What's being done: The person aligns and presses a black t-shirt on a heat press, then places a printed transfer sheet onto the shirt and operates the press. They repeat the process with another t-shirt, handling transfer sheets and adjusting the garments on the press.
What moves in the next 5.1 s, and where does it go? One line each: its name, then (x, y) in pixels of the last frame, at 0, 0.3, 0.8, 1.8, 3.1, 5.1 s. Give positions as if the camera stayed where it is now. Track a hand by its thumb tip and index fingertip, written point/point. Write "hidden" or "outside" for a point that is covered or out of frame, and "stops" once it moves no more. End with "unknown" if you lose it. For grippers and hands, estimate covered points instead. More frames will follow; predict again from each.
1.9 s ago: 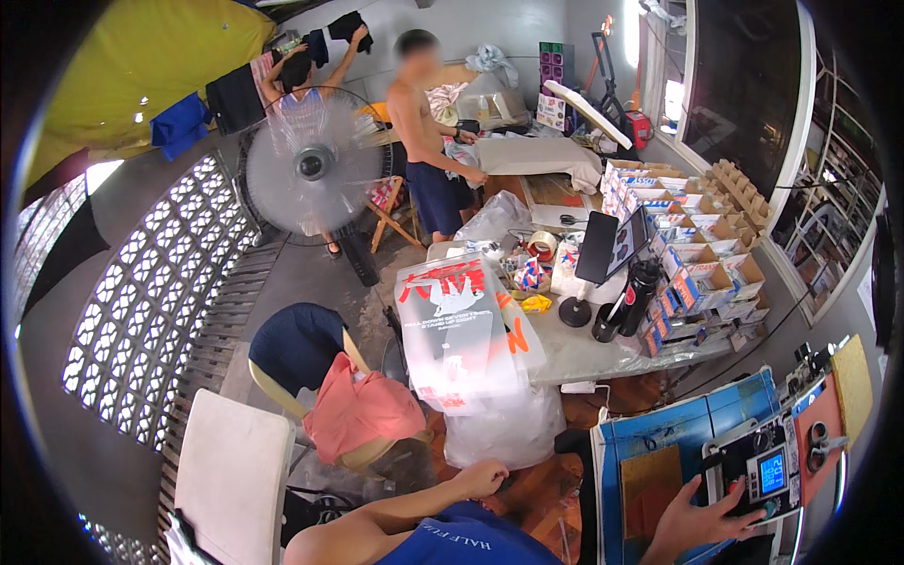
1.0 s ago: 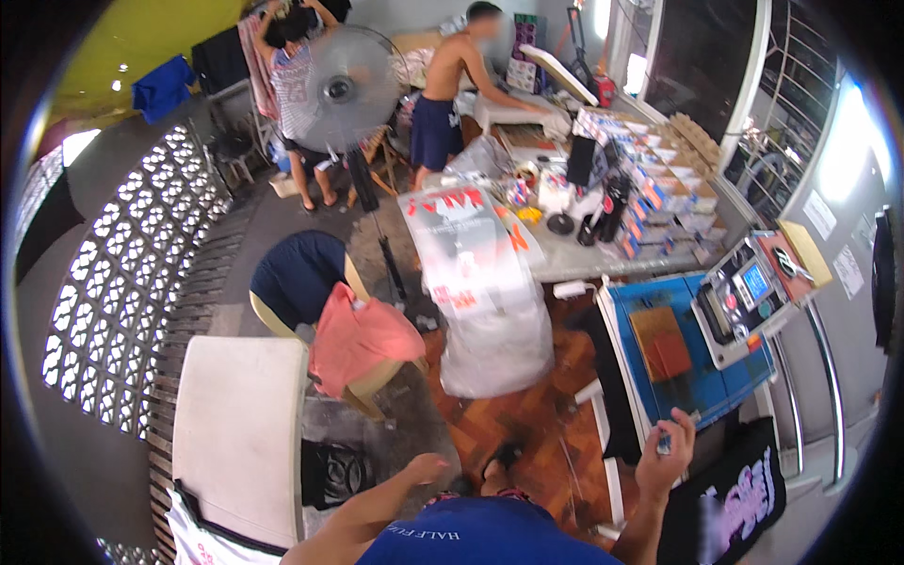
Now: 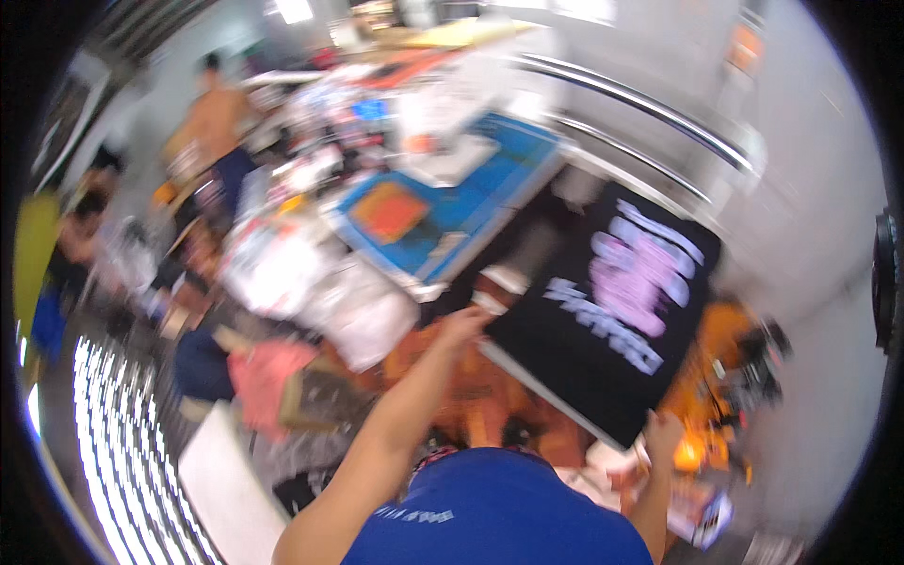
black t-shirt with pink cartoon print: (614, 304) (624, 300) (621, 317) hidden outside hidden
left hand: (489, 315)/(491, 310) (505, 313)/(494, 317) (522, 373)/(544, 380) unknown
right hand: (650, 412)/(655, 424) (653, 400)/(661, 406) (675, 364)/(695, 359) outside (413, 391)/(413, 386) (135, 330)/(132, 314)

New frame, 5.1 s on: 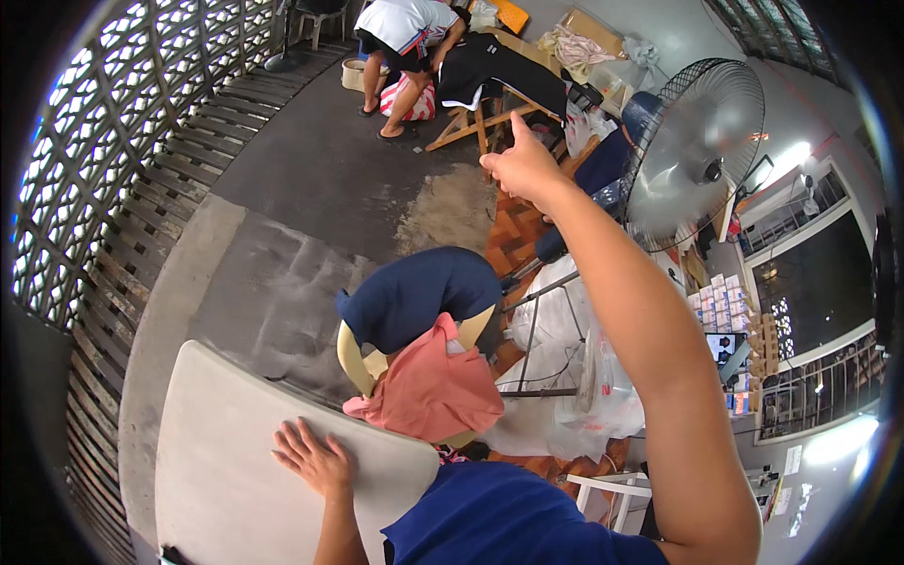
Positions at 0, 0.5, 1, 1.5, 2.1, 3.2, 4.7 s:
heat press head with blue platen: (756, 501) (756, 501) (756, 501) (756, 501) (756, 501) (727, 501) outside
left hand: (327, 439)/(295, 421) (325, 435)/(293, 417) (321, 433)/(291, 417) (311, 429)/(284, 413) (433, 428)/(436, 410) (572, 460)/(566, 457) (653, 454)/(642, 463)
right hand: (484, 159)/(506, 127) (728, 543)/(700, 537) unknown

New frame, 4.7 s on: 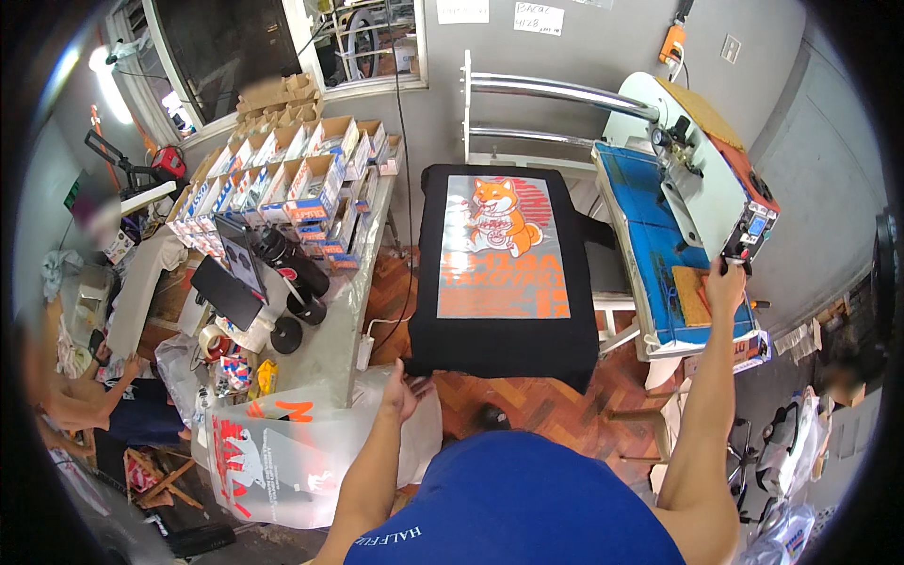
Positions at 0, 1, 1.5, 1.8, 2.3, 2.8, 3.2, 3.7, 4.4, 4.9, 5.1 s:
black t-shirt with orange dog transfer: (501, 268) (548, 313) hidden hidden outside outside stops
plain black t-shirt: hidden hidden hidden hidden hidden hidden hidden (272, 494) (341, 494) (432, 445) (452, 456)
transfer sheet with red and white print: (275, 466) (275, 466) (275, 466) (275, 466) (275, 466) (275, 466) (275, 461) (239, 458) (259, 455) (280, 463) (280, 463)
left hand: (403, 363)/(421, 366) (388, 493)/(405, 433) unknown
right hand: (716, 259)/(725, 261) (701, 188)/(683, 163) unknown

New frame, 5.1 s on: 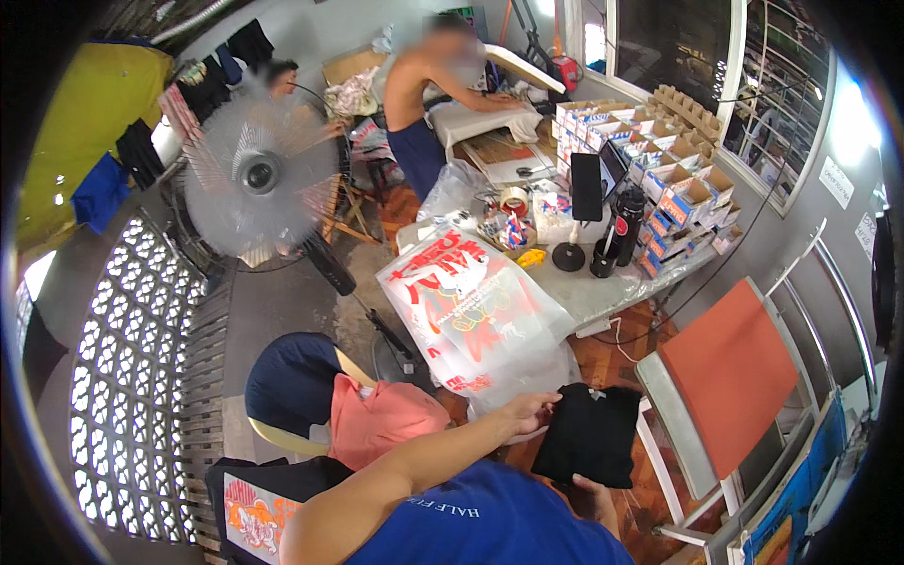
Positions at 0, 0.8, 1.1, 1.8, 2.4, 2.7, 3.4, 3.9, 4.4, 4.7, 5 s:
plain black t-shirt: (589, 435) (562, 456) (573, 442) (548, 458) (574, 466) (530, 458) (546, 438) (545, 437) (540, 451) (542, 449) (566, 448)
left hand: (561, 394)/(566, 396) (562, 429)/(568, 423) (557, 458)/(560, 448) (547, 465)/(558, 459) (520, 444)/(496, 433) (455, 419)/(472, 412) (448, 353)/(445, 346) (453, 353)/(446, 344) (407, 393)/(402, 378) (400, 390)/(402, 380) (436, 369)/(439, 362)
right hand: (576, 480)/(564, 464) (572, 503)/(572, 506) (563, 492)/(587, 482) (579, 477)/(584, 468) (631, 474)/(646, 473) (612, 491)/(627, 475) (663, 495)/(673, 494) (690, 511)/(694, 505) (717, 487)/(721, 475) (722, 471)/(727, 459) (714, 503)/(714, 499)

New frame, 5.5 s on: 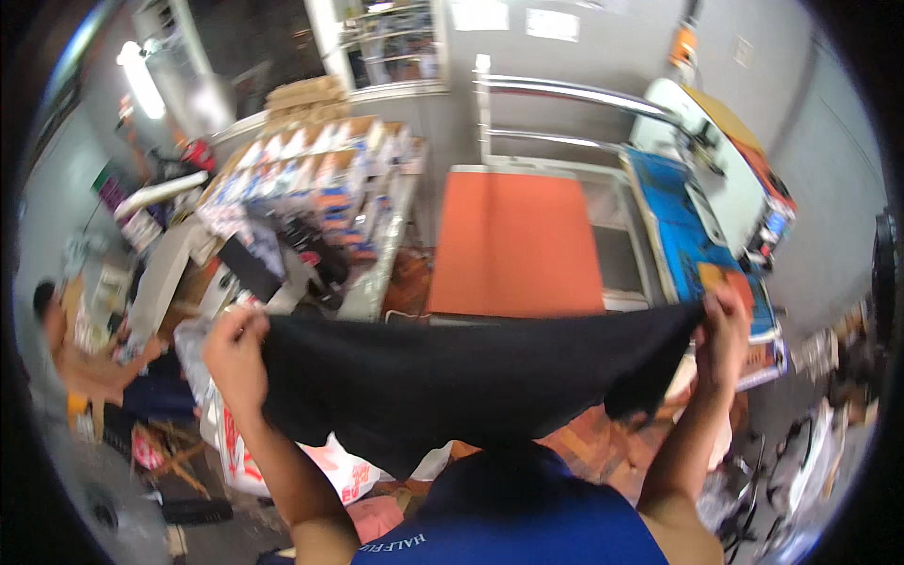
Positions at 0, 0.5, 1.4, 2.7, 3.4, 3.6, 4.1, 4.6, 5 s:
plain black t-shirt: (480, 381) (516, 283) stops
salmon pink garment: (374, 517) (374, 517) (374, 517) outside (402, 550) outside outside (349, 559) (349, 559)
left hand: (263, 322)/(261, 309) (465, 376)/(467, 371) (532, 558)/(533, 558) unknown
right hand: (705, 295)/(707, 289) (545, 327)/(544, 322) (483, 451)/(479, 442) (536, 427)/(540, 422) (424, 490)/(415, 484) (385, 517)/(388, 517) (486, 424)/(486, 423) (522, 429)/(528, 425) (476, 414)/(474, 408)

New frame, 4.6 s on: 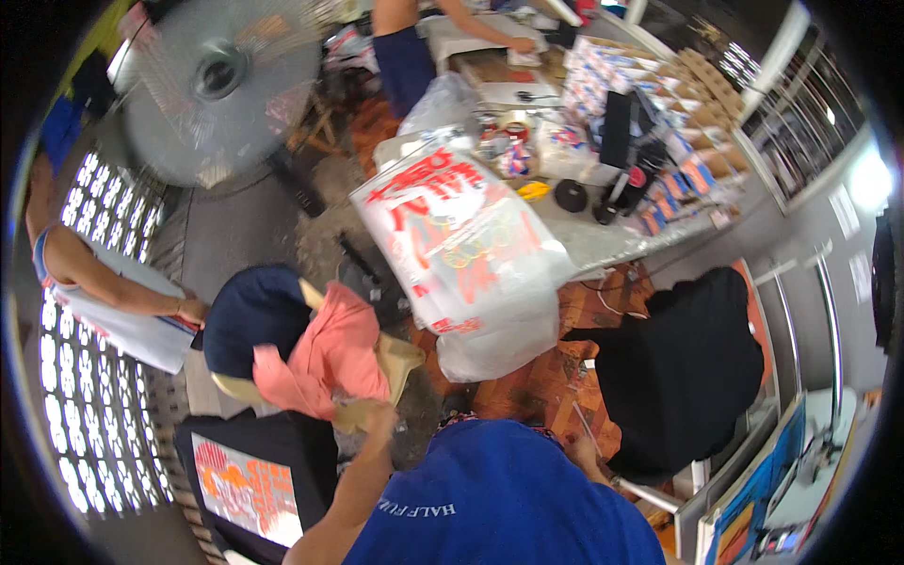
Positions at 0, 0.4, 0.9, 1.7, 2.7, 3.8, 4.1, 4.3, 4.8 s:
left hand: (404, 419)/(393, 404) (442, 388)/(441, 392) (489, 380)/(488, 384) (543, 338)/(542, 339) unknown
right hand: (565, 440)/(568, 441) (700, 419)/(699, 414) unknown

